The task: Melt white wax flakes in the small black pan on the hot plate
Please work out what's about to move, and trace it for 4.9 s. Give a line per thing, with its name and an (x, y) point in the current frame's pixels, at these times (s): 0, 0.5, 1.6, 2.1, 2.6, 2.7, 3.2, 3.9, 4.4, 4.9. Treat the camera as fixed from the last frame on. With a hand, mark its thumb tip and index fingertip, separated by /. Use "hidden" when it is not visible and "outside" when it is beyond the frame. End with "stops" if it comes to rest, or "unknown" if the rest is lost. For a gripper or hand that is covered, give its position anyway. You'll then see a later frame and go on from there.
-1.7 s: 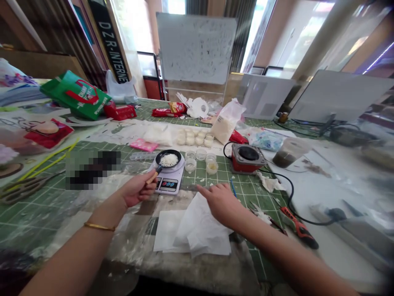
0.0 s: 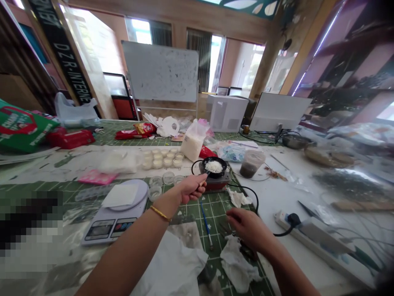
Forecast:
thin blue stirring tool: (206, 222) (206, 222) (206, 222) (206, 222) (206, 222) (206, 222) (211, 197) (219, 165) (210, 165) (214, 161)
right hand: (230, 216)/(227, 219) (236, 182)/(239, 172) (233, 196)/(239, 181) (224, 204)/(228, 190) (216, 220)/(214, 223) (214, 222)/(212, 226) (203, 231)/(206, 233) (223, 159)/(222, 161) (216, 156)/(216, 160) (218, 150)/(220, 154)

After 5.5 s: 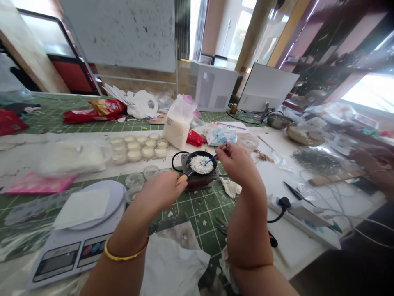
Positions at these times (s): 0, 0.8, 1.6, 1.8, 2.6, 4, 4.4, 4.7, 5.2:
thin blue stirring tool: (212, 158) (214, 153) (201, 162) (205, 166) (196, 166) (203, 165) (208, 154) (212, 156) (209, 160)
left hand: (186, 180)/(177, 192) (181, 177)/(172, 191) (176, 189)/(167, 193) (174, 188)/(167, 194) (177, 189)/(167, 193) (177, 174)/(169, 185) stops
right hand: (217, 150)/(217, 154) (221, 152)/(218, 152) (213, 161)/(208, 161) (212, 162)/(208, 163) (208, 162)/(204, 163) (211, 161)/(206, 163) (213, 154)/(209, 154) (219, 155)/(215, 155) (215, 155)/(211, 156)

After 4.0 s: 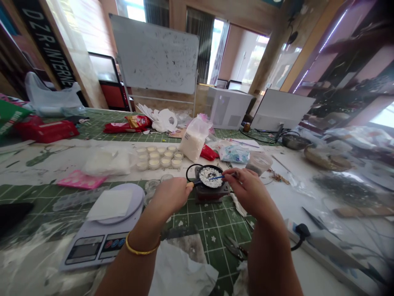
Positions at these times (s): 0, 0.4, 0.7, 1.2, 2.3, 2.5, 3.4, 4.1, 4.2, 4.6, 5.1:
thin blue stirring tool: (217, 178) (221, 168) (225, 170) (222, 174) (224, 174) (225, 176) (223, 177) stops
left hand: (193, 183)/(185, 193) (194, 187)/(186, 195) (193, 188)/(186, 195) (194, 186)/(185, 196) (174, 201)/(173, 191) (174, 202)/(176, 192) (188, 200)/(178, 194) (161, 168)/(150, 166) unknown
right hand: (225, 174)/(220, 176) (227, 169)/(223, 168) (232, 169)/(228, 170) (229, 169)/(225, 170) (234, 171)/(229, 171) (234, 172)/(230, 174) (232, 173)/(229, 176) (229, 174)/(226, 176) stops

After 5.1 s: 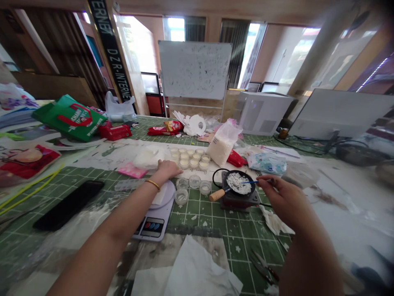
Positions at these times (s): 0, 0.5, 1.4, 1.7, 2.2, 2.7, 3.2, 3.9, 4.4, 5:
thin blue stirring tool: (251, 183) (247, 180) (247, 183) (247, 184) (248, 184) (246, 181) (252, 175) (252, 176) (248, 174) (255, 175)
small empty clear cup: (205, 187) (205, 187) (205, 188) (194, 198) (195, 199) (195, 199) (195, 199) hidden hidden hidden
left hand: (183, 170)/(176, 169) (200, 193)/(205, 180) (206, 197)/(210, 184) (205, 193)/(203, 189) (205, 176)/(202, 179) (199, 170)/(192, 174) (225, 177)/(213, 183) (221, 196)/(212, 202) stops
right hand: (259, 181)/(256, 181) (257, 182)/(252, 181) (255, 184)/(252, 184) (257, 183)/(254, 184) (256, 183)/(252, 184) (253, 182)/(250, 182) (259, 177)/(255, 175) (260, 176)/(256, 176) (255, 175)/(250, 173) (264, 175)/(260, 175)

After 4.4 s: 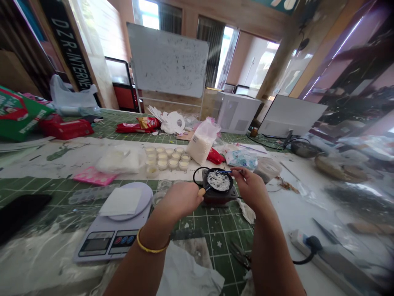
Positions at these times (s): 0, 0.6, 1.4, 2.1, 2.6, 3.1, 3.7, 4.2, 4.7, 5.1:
thin blue stirring tool: (227, 172) (233, 172) (225, 173) (229, 174) (237, 175) (231, 176) (230, 177) (232, 181) (221, 174) (227, 176)
right hand: (233, 172)/(229, 170) (241, 172)/(237, 172) (232, 173)/(228, 171) (235, 174)/(231, 172) (243, 174)/(239, 174) (238, 174)/(233, 174) (241, 175)/(237, 175) (239, 178)/(234, 179) (230, 176)/(225, 174) (236, 174)/(231, 175)

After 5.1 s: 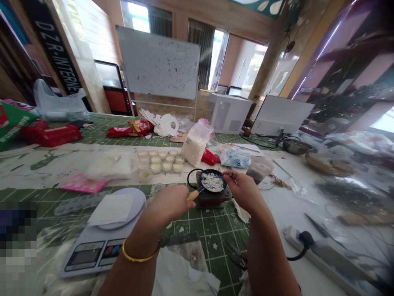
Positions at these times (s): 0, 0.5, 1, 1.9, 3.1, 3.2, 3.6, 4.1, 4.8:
thin blue stirring tool: (219, 177) (214, 183) (228, 180) (221, 182) (226, 178) (229, 176) (223, 174) (216, 175) (223, 178)
right hand: (228, 175)/(224, 176) (226, 178)/(221, 179) (237, 175)/(233, 178) (231, 177)/(227, 180) (234, 176)/(230, 177) (236, 174)/(232, 174) (231, 175)/(226, 173) (221, 178)/(216, 177) (230, 175)/(226, 175)

